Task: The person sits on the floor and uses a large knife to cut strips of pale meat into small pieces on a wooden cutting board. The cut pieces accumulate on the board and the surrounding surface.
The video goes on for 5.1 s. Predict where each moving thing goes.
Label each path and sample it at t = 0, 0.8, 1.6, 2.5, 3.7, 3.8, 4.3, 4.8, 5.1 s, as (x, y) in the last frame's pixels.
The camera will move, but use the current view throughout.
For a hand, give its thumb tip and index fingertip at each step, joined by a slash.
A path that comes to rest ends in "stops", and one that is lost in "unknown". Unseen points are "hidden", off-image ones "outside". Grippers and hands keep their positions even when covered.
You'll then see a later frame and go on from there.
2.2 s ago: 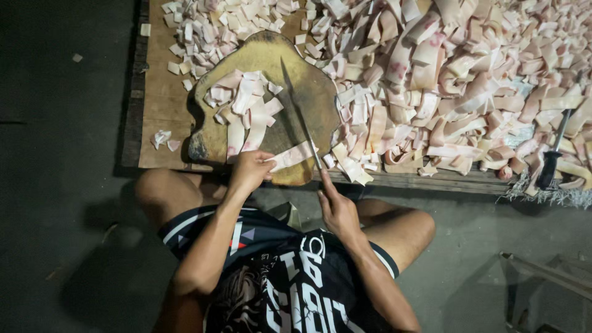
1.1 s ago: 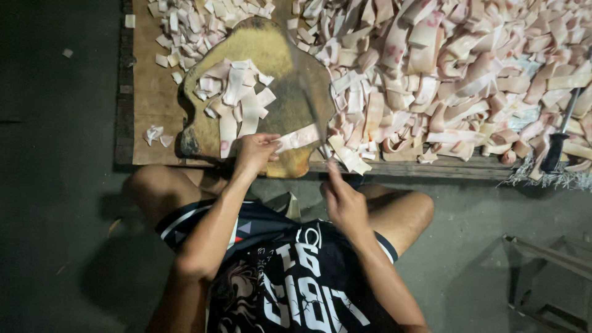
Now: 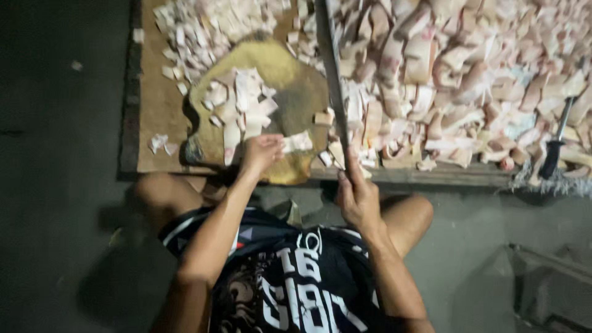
large machete-like knife: (335, 93) (316, 95) (298, 109) (378, 143) (335, 146) (335, 139) stops
long pork skin strip with pink stamp: (231, 138) (231, 138) (231, 138) (231, 138) (238, 116) (243, 115) (299, 111) (290, 112) (290, 112)
left hand: (281, 148)/(281, 143) (287, 144)/(286, 139) (290, 144)/(289, 142) (338, 125)/(328, 112) (253, 129)/(239, 114) (259, 134)/(253, 124) (280, 103)/(292, 112) (243, 111)/(226, 121) (264, 107)/(278, 86)
right hand: (345, 181)/(353, 154) (337, 196)/(344, 173) (318, 197)/(323, 172) (366, 212)/(381, 192) (347, 204)/(353, 180) (346, 203)/(352, 179) (347, 200)/(352, 177) stops

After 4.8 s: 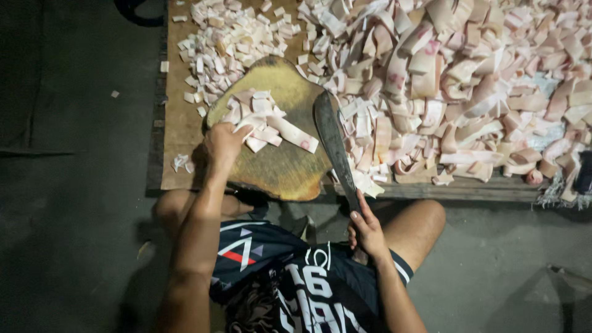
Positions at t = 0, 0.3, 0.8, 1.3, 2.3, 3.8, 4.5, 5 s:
large machete-like knife: (339, 155) (340, 153) (339, 155) (340, 154) (339, 154) (336, 138) (352, 112) (332, 109)
long pork skin strip with pink stamp: (289, 130) (289, 130) (287, 157) (271, 172) (273, 169) (295, 154) (292, 160) (296, 160)
left hand: (249, 131)/(234, 141) (266, 127)/(277, 107) (303, 129)/(304, 147) (282, 170)/(269, 147) (267, 189)/(257, 166) (283, 155)/(285, 174) (281, 176)/(282, 170) (284, 178)/(283, 173)

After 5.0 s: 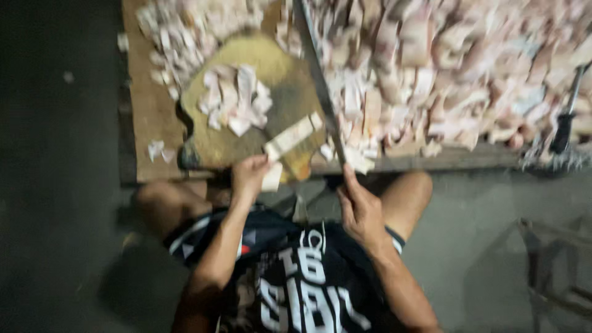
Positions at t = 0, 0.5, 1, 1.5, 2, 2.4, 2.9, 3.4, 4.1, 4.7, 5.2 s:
large machete-like knife: (322, 91) (302, 110) (298, 126) (300, 100) (315, 98) (301, 133) (295, 102) (297, 111) (307, 130) (285, 135) (301, 140)
long pork skin strip with pink stamp: (282, 145) (275, 147) (279, 147) (285, 144) (284, 142) (285, 144) (291, 141) (293, 139) (278, 151) (272, 162) (262, 160)
left hand: (270, 165)/(269, 160) (273, 161)/(271, 163) (273, 156)/(271, 154) (281, 158)/(278, 157) (283, 158)/(280, 161) (285, 154)/(283, 153) (291, 147)/(287, 148) (291, 147)/(287, 147) (273, 149)/(279, 148) (261, 169)/(260, 154) (264, 167)/(260, 155)
right hand: (345, 196)/(350, 168) (324, 186)/(326, 159) (320, 190)/(320, 164) (328, 206)/(332, 179) (336, 202)/(342, 176) (320, 198)/(321, 172) (324, 207)/(330, 180) (326, 206)/(330, 179) (329, 210)/(333, 186) (320, 218)/(321, 193) (325, 215)/(326, 188)

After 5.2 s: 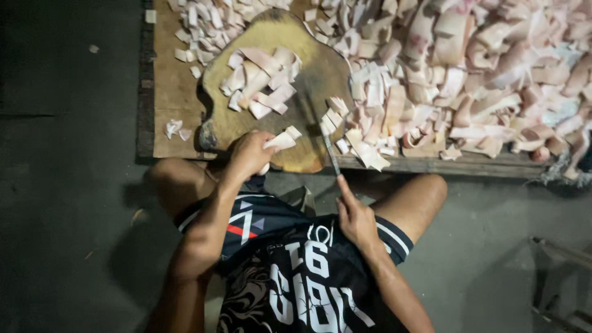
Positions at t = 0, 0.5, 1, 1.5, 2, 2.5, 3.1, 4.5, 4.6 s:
large machete-like knife: (321, 125) (329, 108) (304, 119) (317, 106) (340, 93) (304, 121) (311, 105) (292, 127) (295, 113)
long pork skin strip with pink stamp: (279, 142) (298, 140) (295, 142) (290, 147) (286, 152) (288, 152) (288, 153) (286, 157) (280, 160)
left hand: (280, 149)/(278, 137) (302, 141)/(302, 132) (289, 154)/(289, 147) (278, 163)/(266, 155) (271, 168)/(272, 164) (272, 167)/(273, 163) (270, 170)/(270, 165) (271, 165)/(271, 161) (272, 166)/(272, 161)
right hand: (338, 203)/(342, 176) (344, 196)/(352, 170) (332, 199)/(334, 174) (338, 191)/(343, 165) (354, 152)/(360, 128) (336, 200)/(334, 172) (347, 210)/(346, 185) (329, 194)/(325, 169) (334, 193)/(333, 167)

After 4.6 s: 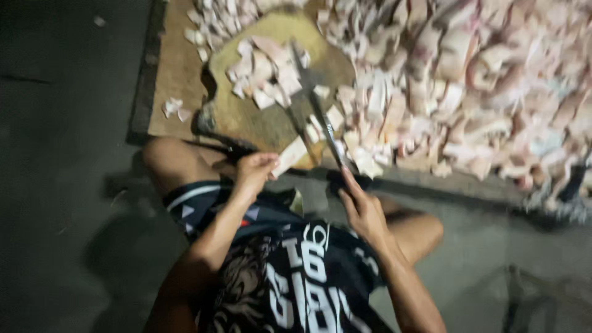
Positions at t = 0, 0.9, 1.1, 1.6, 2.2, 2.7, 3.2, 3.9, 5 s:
large machete-like knife: (318, 111) (300, 110) (295, 129) (284, 131) (297, 139) (394, 110) (408, 126) (375, 125) (370, 123)
handful of small cut pork skin pieces: hidden (327, 122) (327, 122) (327, 122) (327, 122) (337, 117) (350, 104) hidden hidden
left hand: (281, 160)/(281, 156) (282, 156)/(282, 151) (280, 152)/(281, 148) (281, 155)/(281, 152) (262, 167)/(261, 164) (341, 143)/(348, 107) (349, 116)/(350, 107) (341, 102)/(349, 64) (297, 8)/outside
right hand: (343, 197)/(348, 171) (340, 214)/(340, 191) (325, 200)/(325, 174) (320, 205)/(317, 179) (335, 210)/(331, 184) (379, 200)/(397, 179) (380, 205)/(400, 186) (367, 198)/(380, 178) (370, 196)/(379, 173)

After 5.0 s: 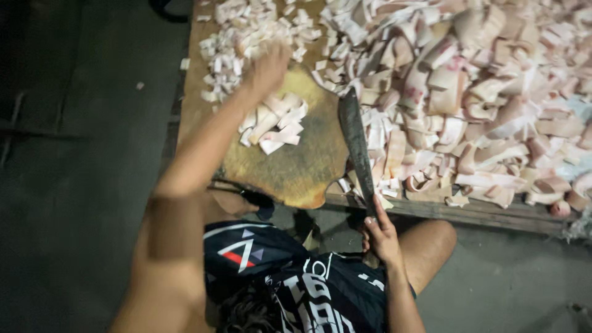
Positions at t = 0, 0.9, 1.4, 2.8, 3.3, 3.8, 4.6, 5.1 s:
large machete-like knife: (359, 153) (363, 154) (359, 155) (305, 135) (313, 127) (296, 132) (271, 155) (269, 147)
narrow whitish pork skin strip: (293, 116) (303, 113) (314, 165) (283, 180) (285, 176) (285, 183) stops
left hand: (278, 64)/(282, 47) (314, 114)/(307, 106) (314, 161)/(313, 165) (268, 193)/(272, 194) (268, 194)/(272, 197) (267, 194)/(266, 189) (271, 193)/(271, 187) (271, 190)/(272, 186)
right hand: (367, 224)/(376, 200) (369, 221)/(378, 196) (366, 222)/(376, 197) (336, 237)/(335, 212) (342, 227)/(343, 200) (337, 225)/(333, 197) (326, 236)/(318, 212) (326, 243)/(319, 221)

